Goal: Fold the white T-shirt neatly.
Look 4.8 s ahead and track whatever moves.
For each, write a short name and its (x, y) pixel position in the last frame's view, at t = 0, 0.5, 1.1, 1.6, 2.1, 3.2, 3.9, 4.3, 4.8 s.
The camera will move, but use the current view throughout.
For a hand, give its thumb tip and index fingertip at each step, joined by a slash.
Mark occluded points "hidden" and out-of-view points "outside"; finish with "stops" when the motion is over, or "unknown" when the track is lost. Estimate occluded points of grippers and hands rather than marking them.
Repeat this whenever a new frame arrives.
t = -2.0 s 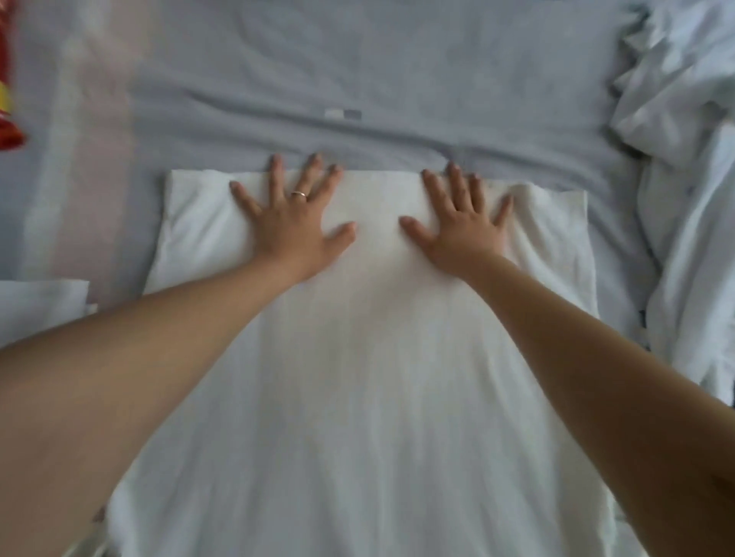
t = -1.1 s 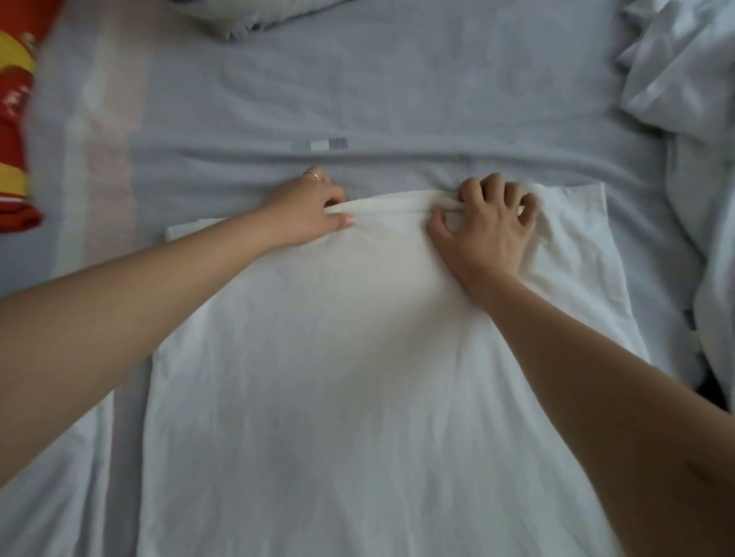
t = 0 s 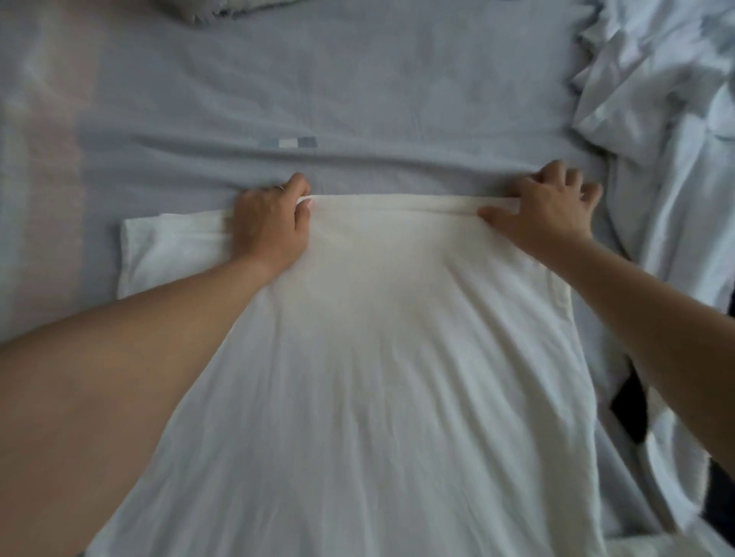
white Angel & Devil print T-shirt: (350, 471) (344, 454) (340, 453) (359, 437) (332, 418) (342, 443) (335, 493) outside outside
left hand: (308, 198)/(300, 197) (304, 196)/(299, 196) (304, 195)/(298, 196) (312, 198)/(304, 197) (129, 215)/(102, 221) (217, 243)/(207, 187) outside outside outside
right hand: (485, 206)/(515, 191) (523, 193)/(546, 185) (514, 202)/(549, 163) (328, 228)/(345, 184) (327, 227)/(346, 182) (311, 216)/(338, 170) (632, 554)/(652, 498) outside outside

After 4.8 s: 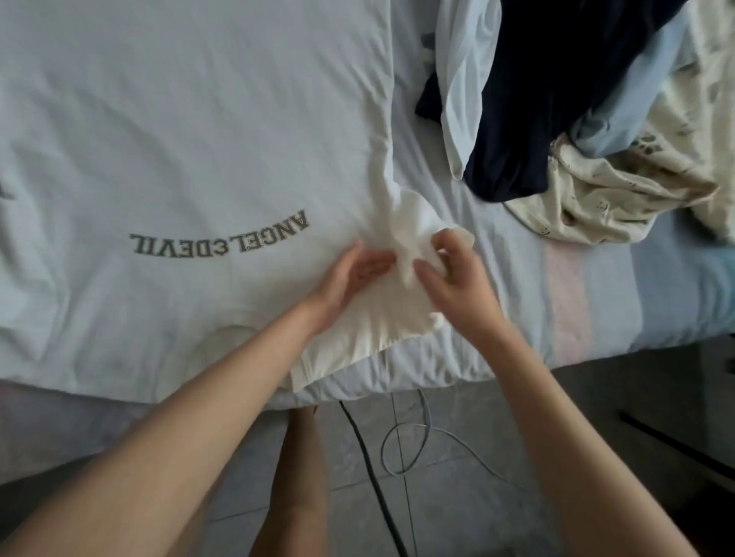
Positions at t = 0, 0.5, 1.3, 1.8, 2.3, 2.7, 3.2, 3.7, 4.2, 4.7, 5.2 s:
white Angel & Devil print T-shirt: (207, 161) (199, 162) (189, 163) (186, 168) (200, 175) (203, 167) (202, 157) (153, 142) (110, 143) (199, 146) (201, 144)
left hand: (361, 241)/(393, 254) (350, 328)/(320, 295) (251, 307)/(259, 293) (243, 274)/(228, 273) (296, 294)/(260, 243) (299, 297)/(254, 236) (135, 279)/(154, 254) outside (10, 265)/(45, 263) (48, 219)/(70, 184) (87, 190)/(75, 180)
right hand: (416, 261)/(426, 259) (383, 236)/(337, 207) (342, 172)/(338, 171) (323, 174)/(315, 162) (300, 252)/(279, 221) (327, 292)/(319, 249) (259, 315)/(277, 266) (139, 281)/(156, 230) (143, 245)/(100, 242) (178, 268)/(188, 256) (228, 267)/(242, 255)

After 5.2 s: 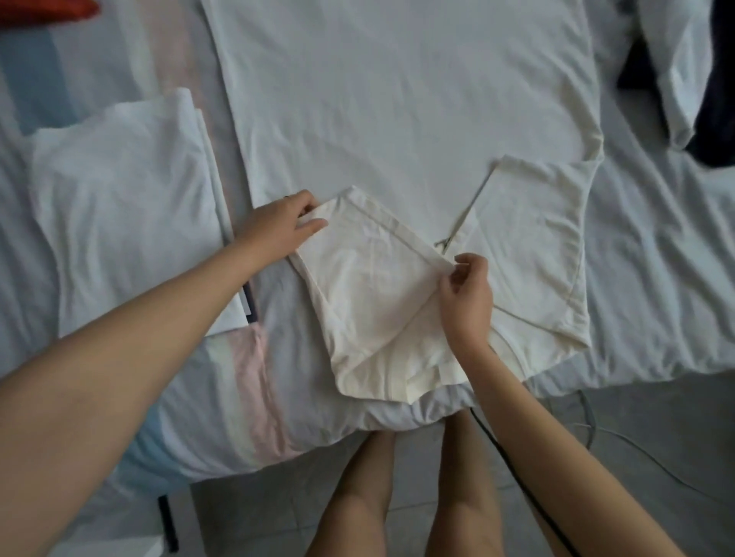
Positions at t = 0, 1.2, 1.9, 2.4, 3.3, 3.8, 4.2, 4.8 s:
white Angel & Devil print T-shirt: (419, 161) (418, 171) (425, 180) (440, 286) (423, 189) (425, 184) (426, 182) (418, 185)
left hand: (324, 218)/(310, 211) (345, 409)/(367, 347) (329, 367)/(374, 347) (318, 477)/(323, 481) (290, 107)/(288, 116) (298, 163)/(291, 179) (298, 246)/(289, 259) (283, 289)/(279, 318)
right hand: (446, 271)/(455, 259) (567, 370)/(559, 311) (601, 316)/(553, 311) (660, 429)/(624, 418) (561, 53)/(557, 68) (430, 188)/(412, 151) (480, 186)/(502, 140) (604, 262)/(598, 269)

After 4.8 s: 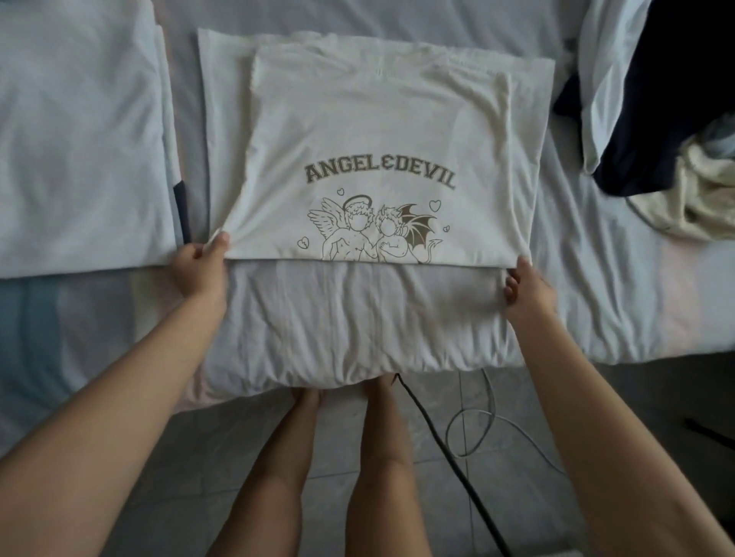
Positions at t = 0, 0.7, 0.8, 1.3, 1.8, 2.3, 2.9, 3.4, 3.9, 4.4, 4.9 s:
white Angel & Devil print T-shirt: (373, 155) (336, 151) (315, 138) (284, 149) (282, 149) (258, 143) outside (294, 161) (289, 214) (272, 219) (272, 216)
left hand: (224, 232)/(215, 259) (225, 245)/(233, 233) (218, 238)/(228, 229) (231, 240)/(219, 254) (214, 240)/(211, 246) (177, 175)/(146, 192) outside (210, 243)/(201, 252) (215, 304)/(208, 312) (206, 306)/(201, 318) (246, 287)/(225, 257)
right hand: (518, 257)/(513, 263) (410, 172)/(395, 184) (313, 177)/(309, 162) (293, 252)/(295, 208) (362, 255)/(356, 220) (367, 146)/(339, 123) outside (350, 277)/(344, 261) (305, 171)/(305, 152) (216, 93)/(208, 88) (219, 235)/(192, 208)

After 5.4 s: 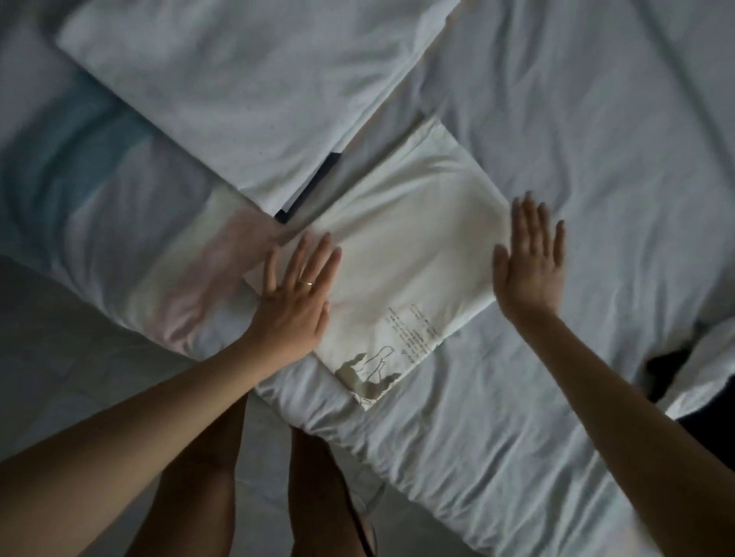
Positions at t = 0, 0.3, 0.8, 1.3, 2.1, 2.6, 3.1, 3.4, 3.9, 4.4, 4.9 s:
white Angel & Devil print T-shirt: (402, 262) (395, 251) (370, 251) (388, 247) (437, 211) outside (303, 79) (296, 85) (297, 93) (308, 102) (329, 97)
left hand: (329, 301)/(338, 246) (374, 315)/(391, 265) (439, 173)/(452, 125) (303, 318)/(323, 279) (413, 55)/(413, 52) outside outside/(111, 2) (111, 31)/(99, 30) (112, 47)/(85, 69) (128, 64)/(93, 73) (138, 73)/(101, 66)
right hand: (502, 238)/(525, 202) (529, 259)/(559, 235) (503, 242)/(541, 224) (392, 373)/(426, 342) (561, 270)/(536, 228) (347, 78)/(353, 37) (284, 133)/(292, 131) (278, 146)/(285, 149) (378, 33)/(374, 60) outside outside

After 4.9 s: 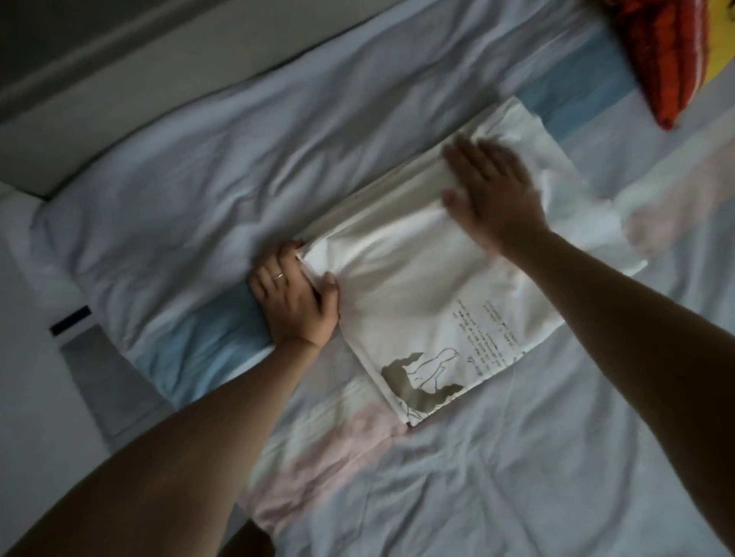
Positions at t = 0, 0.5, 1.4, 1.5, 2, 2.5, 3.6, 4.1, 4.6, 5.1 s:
white Angel & Devil print T-shirt: (454, 264) (439, 252) (409, 206) stops
left hand: (328, 269)/(295, 248) (325, 274)/(295, 246) (468, 534)/(477, 447) outside/(563, 533) outside outside unknown
right hand: (442, 194)/(442, 154) (563, 214)/(609, 192) outside outside outside outside unknown

